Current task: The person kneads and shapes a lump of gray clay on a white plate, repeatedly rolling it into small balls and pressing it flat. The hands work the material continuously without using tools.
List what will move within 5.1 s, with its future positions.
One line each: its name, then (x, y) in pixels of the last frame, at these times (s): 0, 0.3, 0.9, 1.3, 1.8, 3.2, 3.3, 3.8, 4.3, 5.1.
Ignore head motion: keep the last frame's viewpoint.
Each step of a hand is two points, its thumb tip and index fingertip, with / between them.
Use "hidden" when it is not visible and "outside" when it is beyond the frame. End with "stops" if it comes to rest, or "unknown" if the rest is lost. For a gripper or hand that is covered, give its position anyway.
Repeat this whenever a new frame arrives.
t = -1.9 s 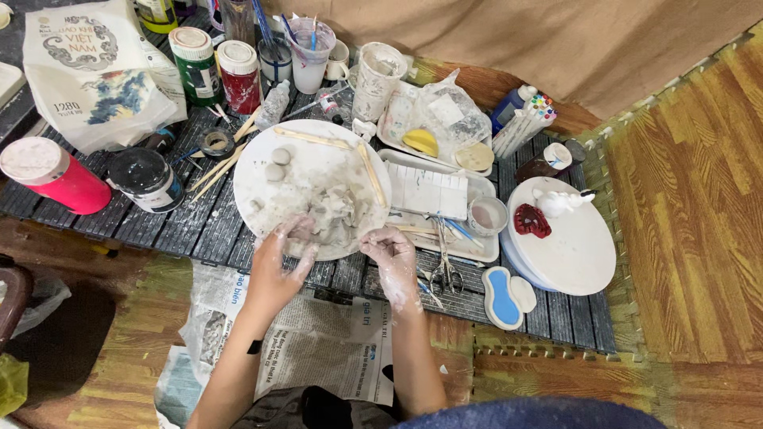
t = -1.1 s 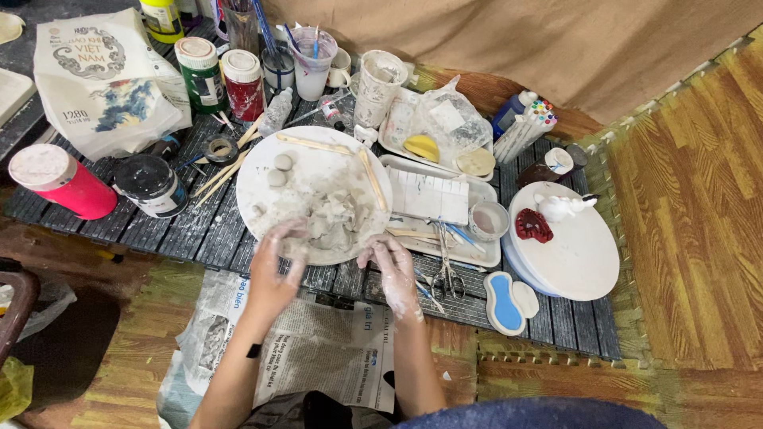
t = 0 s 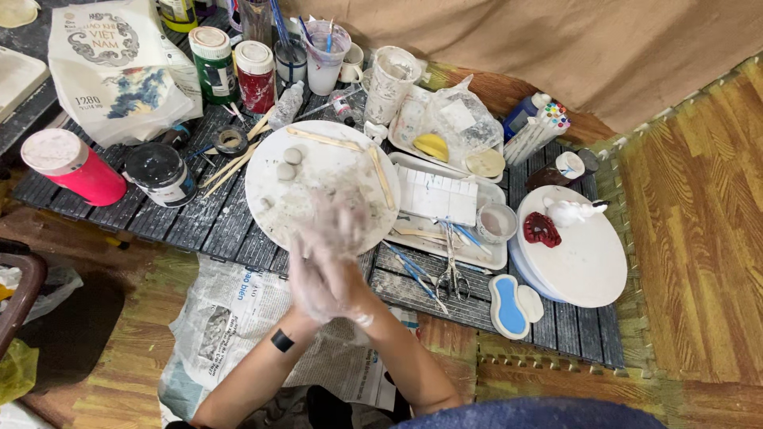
small gray clay piece: hidden hidden hidden hidden hidden (341, 192) (337, 192) (331, 195) (329, 205) (320, 211)
left hand: (292, 235)/(337, 221) (279, 249)/(314, 202) (270, 143)/(315, 103) (283, 151)/(328, 117) (279, 146)/(337, 129) (339, 203)/(335, 191) (336, 199)/(331, 189) (330, 202)/(324, 189) (326, 208)/(320, 201) (316, 205)/(327, 222)
right hand: (304, 246)/(302, 216) (262, 264)/(279, 203) (296, 144)/(311, 98) (292, 143)/(304, 104) (320, 188)/(322, 174) (349, 197)/(357, 181) (353, 197)/(359, 184) (345, 216)/(358, 198) (341, 222)/(356, 186) (327, 228)/(333, 206)

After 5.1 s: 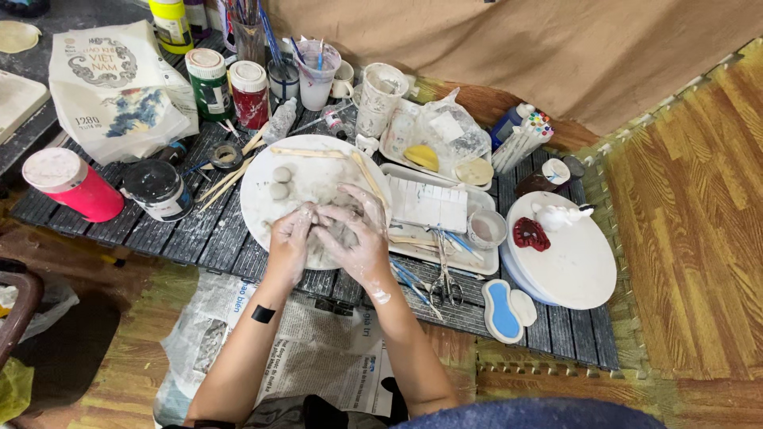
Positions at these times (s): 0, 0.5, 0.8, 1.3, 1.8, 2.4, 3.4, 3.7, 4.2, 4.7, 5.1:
large gray clay lump: (340, 222) (340, 222) (340, 222) (340, 222) (340, 222) (340, 222) (340, 222) (340, 222) (340, 222) (340, 222) (354, 191)
small gray clay piece: (314, 216) (324, 226) (307, 236) hidden hidden (312, 226) (326, 231) (321, 242) (338, 233) (346, 232) (351, 233)
tiny gray clay ball: (266, 225) (266, 225) (266, 225) (266, 225) (266, 225) (266, 225) (266, 225) (277, 224) (295, 223) (311, 222) (345, 194)
left hand: (310, 211)/(321, 227) (288, 209)/(334, 205) (283, 188)/(326, 177) (295, 194)/(321, 159) (251, 199)/(306, 155) (261, 192)/(317, 162) (259, 238)/(260, 226) (285, 257)/(285, 246) (305, 261)/(302, 248) (326, 229)/(320, 231) (348, 211)/(344, 203)
right hand: (320, 231)/(326, 210) (325, 234)/(329, 219) (314, 239)/(311, 216) (275, 196)/(290, 153) (303, 177)/(332, 134) (320, 235)/(317, 215) (326, 239)/(323, 228) (323, 247)/(328, 234) (341, 238)/(341, 230) (349, 238)/(350, 232) (354, 238)/(352, 235)

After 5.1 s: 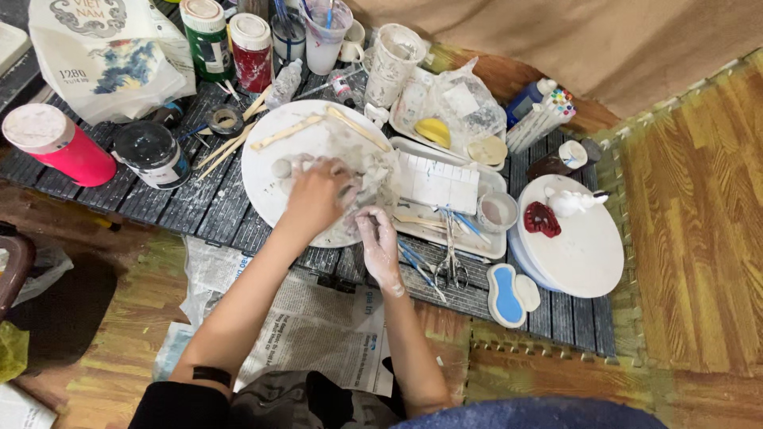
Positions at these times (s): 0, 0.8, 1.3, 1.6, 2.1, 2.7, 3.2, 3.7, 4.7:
small gray clay piece: (356, 216) (307, 227) (310, 221) (311, 221) (316, 216) (321, 218) (313, 237) stops
left hand: (354, 192)/(350, 184) (305, 239)/(307, 227) (309, 241)/(308, 222) (308, 242)/(307, 224) (306, 234)/(309, 226) (308, 240)/(310, 226) (315, 263)/(312, 234) (316, 263)/(310, 232) (305, 249)/(288, 219)
right hand: (359, 221)/(357, 217) (325, 235)/(324, 224) (329, 232)/(328, 223) (329, 233)/(329, 221) (329, 231)/(327, 224) (337, 232)/(331, 223) (347, 248)/(327, 227) (346, 249)/(329, 230) (380, 194)/(389, 180)

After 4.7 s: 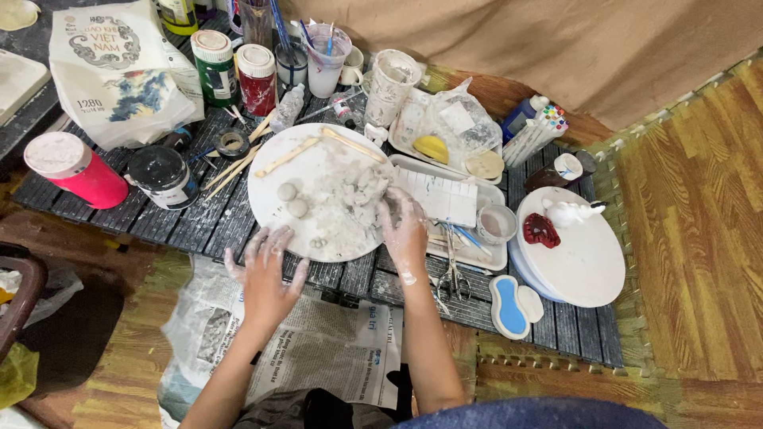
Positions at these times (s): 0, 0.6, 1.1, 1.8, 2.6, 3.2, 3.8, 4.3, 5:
small gray clay piece: hidden hidden hidden hidden hidden (375, 236) (345, 258) stops
left hand: (308, 262)/(291, 233) (309, 260)/(299, 236) (305, 256)/(294, 232) (309, 264)/(302, 239) (306, 267)/(299, 241) (330, 267)/(324, 248) (339, 268)/(338, 259) (336, 267)/(333, 258) (334, 266)/(331, 254)
right hand: (379, 206)/(389, 192) (391, 197)/(395, 191) (403, 211)/(403, 211) (396, 194)/(403, 183) (382, 198)/(386, 192) (375, 234)/(374, 227) (352, 263)/(348, 259) (357, 265)/(355, 255) (368, 261)/(359, 259)

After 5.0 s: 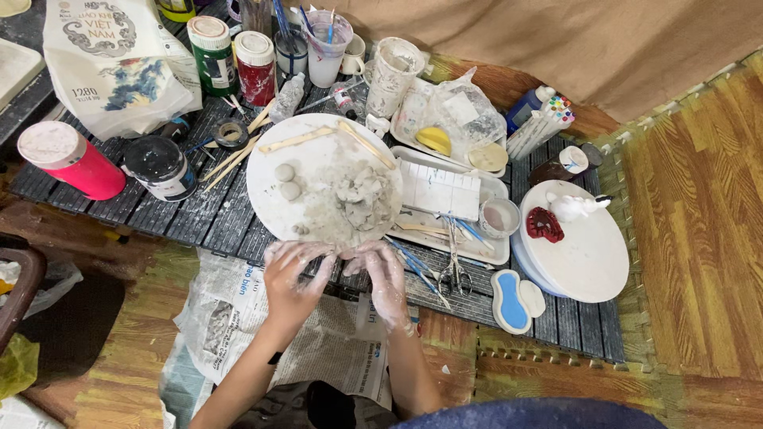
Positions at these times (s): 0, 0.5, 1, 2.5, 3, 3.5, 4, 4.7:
small gray clay piece: (340, 250) (346, 257) (340, 260) (338, 251) (302, 246) (311, 247) (329, 254) (334, 259)
left hand: (333, 259)/(330, 247) (342, 264)/(336, 255) (340, 267)/(333, 259) (334, 257)/(335, 247) (300, 248)/(301, 238) (309, 254)/(308, 240) (324, 264)/(318, 252) (328, 270)/(323, 263)
right hand: (368, 253)/(359, 251) (363, 259)/(350, 258) (344, 269)/(345, 257) (341, 267)/(344, 253) (383, 191)/(384, 184) (394, 208)/(392, 203) (345, 264)/(332, 253) (341, 269)/(345, 249)

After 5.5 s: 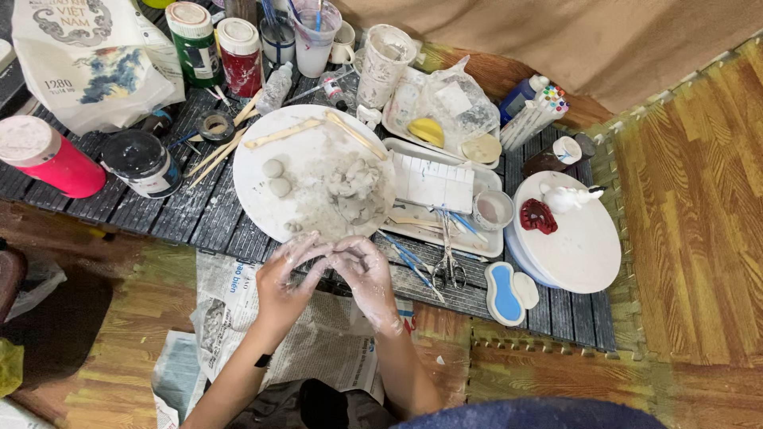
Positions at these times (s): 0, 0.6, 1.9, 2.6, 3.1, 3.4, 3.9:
small gray clay piece: (330, 254) (301, 265) hidden hidden (307, 243) (336, 237) (306, 221)
left hand: (327, 262)/(316, 232) (272, 222)/(319, 206) (245, 216)/(303, 163) (254, 206)/(321, 177) (255, 200)/(316, 169) (261, 217)/(258, 209) (282, 237)/(277, 225)
right hand: (332, 259)/(335, 247) (307, 278)/(311, 265) (272, 231)/(307, 173) (316, 219)/(333, 154) (315, 251)/(315, 237) (334, 242)/(336, 232) (307, 228)/(306, 218)

